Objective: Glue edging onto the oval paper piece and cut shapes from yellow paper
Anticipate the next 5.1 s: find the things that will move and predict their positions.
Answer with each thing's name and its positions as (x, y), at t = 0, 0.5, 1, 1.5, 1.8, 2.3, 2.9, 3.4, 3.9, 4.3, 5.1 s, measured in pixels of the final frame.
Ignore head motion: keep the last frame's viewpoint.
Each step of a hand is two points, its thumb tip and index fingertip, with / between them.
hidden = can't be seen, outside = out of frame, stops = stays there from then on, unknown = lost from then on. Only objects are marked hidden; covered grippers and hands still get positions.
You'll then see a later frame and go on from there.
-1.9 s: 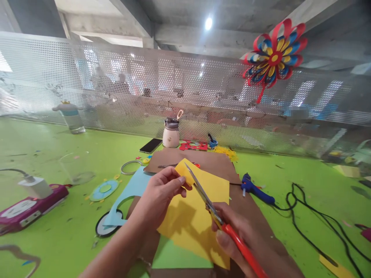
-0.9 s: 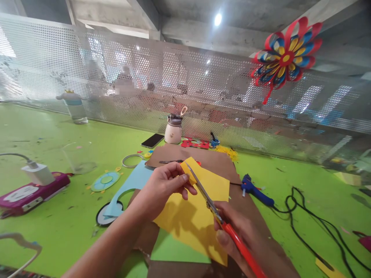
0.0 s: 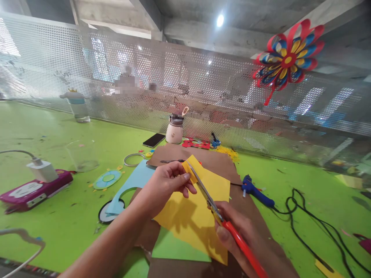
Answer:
large scissors with red and yellow handles: (220, 218) (220, 218) (221, 219) (230, 222) (242, 227) (246, 225) (252, 231) (250, 231) (244, 219) (239, 239) (252, 214)
small yellow paper piece: (190, 169) (188, 171) (187, 172) (187, 180) (189, 184) (190, 187) (195, 192) (195, 191) (188, 175) (189, 184) (191, 182)
left hand: (196, 175)/(192, 179) (193, 174)/(187, 179) (192, 175)/(185, 178) (191, 186)/(185, 186) (191, 193)/(188, 192) (193, 195)/(190, 194) (195, 202)/(190, 201) (194, 203)/(191, 202) (189, 177)/(187, 181) (191, 181)/(188, 183) (193, 177)/(190, 180)
right hand: (215, 225)/(208, 215) (213, 226)/(209, 216) (216, 224)/(209, 218) (230, 238)/(217, 223) (241, 249)/(227, 224) (249, 254)/(230, 216) (249, 256)/(238, 235) (249, 247)/(245, 244) (239, 234)/(232, 221) (237, 268)/(235, 237) (244, 220)/(244, 208)

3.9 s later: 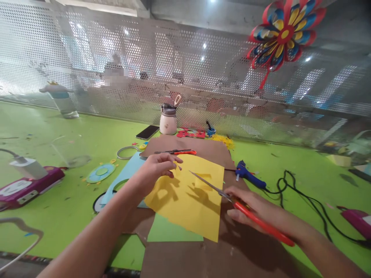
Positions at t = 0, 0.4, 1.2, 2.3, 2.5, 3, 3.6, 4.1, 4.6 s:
large scissors with red and yellow handles: (233, 202) (228, 219) (241, 196) (211, 186) (224, 182) (219, 179) (223, 177) stops
small yellow paper piece: (177, 164) (178, 172) (181, 171) (185, 167) (187, 167) (196, 180) (200, 181) (203, 184) (203, 180)
left hand: (178, 166)/(177, 170) (180, 170)/(177, 172) (183, 166)/(180, 169) (187, 166)/(184, 162) (190, 168)/(185, 165) (201, 181)/(194, 178) (202, 182)/(198, 188) (203, 183)/(201, 191) (200, 179)/(198, 188)
right hand: (228, 215)/(222, 204) (225, 244)/(225, 217) (233, 202)/(234, 191) (215, 192)/(210, 179) (217, 186)/(215, 176) (203, 185)/(203, 172) (209, 182)/(207, 169) (208, 185)/(208, 173) (213, 182)/(211, 171)

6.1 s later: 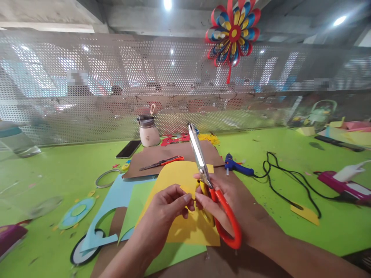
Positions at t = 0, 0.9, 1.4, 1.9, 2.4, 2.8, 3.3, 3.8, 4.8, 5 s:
large scissors with red and yellow handles: (209, 186) (197, 215) stops
small yellow paper piece: (193, 198) (165, 180) stops
left hand: (193, 193)/(192, 202) (167, 180)/(168, 188) (169, 181)/(169, 188) stops
right hand: (198, 197)/(194, 184) (186, 228)/(185, 212) (186, 227)/(185, 213) (187, 227)/(186, 215) (187, 227)/(184, 213) (187, 225)/(184, 213) (189, 223)/(184, 212) stops

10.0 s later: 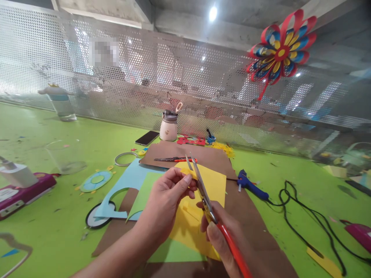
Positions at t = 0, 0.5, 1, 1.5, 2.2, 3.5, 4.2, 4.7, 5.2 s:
right hand: (208, 222)/(197, 211) (208, 223)/(199, 211) (207, 222)/(197, 212) (208, 223)/(198, 214) (207, 223)/(198, 215) (207, 223)/(198, 216) stops

